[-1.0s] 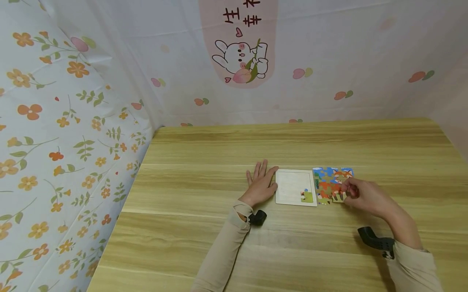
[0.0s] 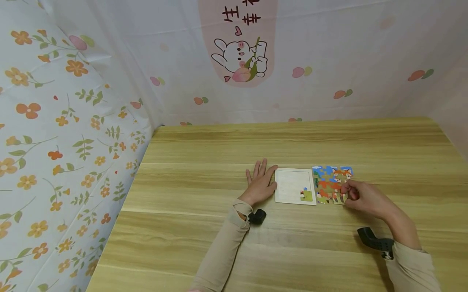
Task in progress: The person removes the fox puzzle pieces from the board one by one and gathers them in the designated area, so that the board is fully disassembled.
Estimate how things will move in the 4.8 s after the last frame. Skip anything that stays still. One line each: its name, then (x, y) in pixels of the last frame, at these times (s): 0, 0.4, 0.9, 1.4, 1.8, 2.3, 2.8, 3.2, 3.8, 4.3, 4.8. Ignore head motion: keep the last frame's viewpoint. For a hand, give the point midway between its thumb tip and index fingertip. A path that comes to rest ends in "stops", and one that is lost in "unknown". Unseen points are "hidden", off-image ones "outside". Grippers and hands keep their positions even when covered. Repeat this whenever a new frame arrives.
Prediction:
right hand: (349, 199) (348, 199) (347, 199) (347, 197) (327, 201) (309, 198) (309, 197) (310, 197) (311, 196) (310, 195) (318, 195)

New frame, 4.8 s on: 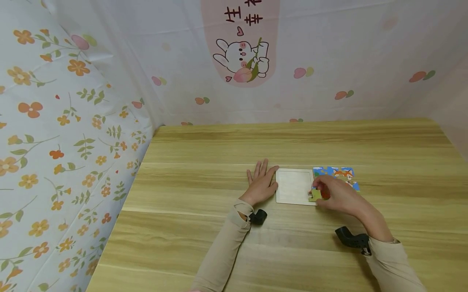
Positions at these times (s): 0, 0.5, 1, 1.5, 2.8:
yellow-green corner puzzle piece: (315, 195) (328, 193) (338, 193) (347, 193) hidden
right hand: (319, 196) (332, 195) (342, 195) (350, 196) unknown

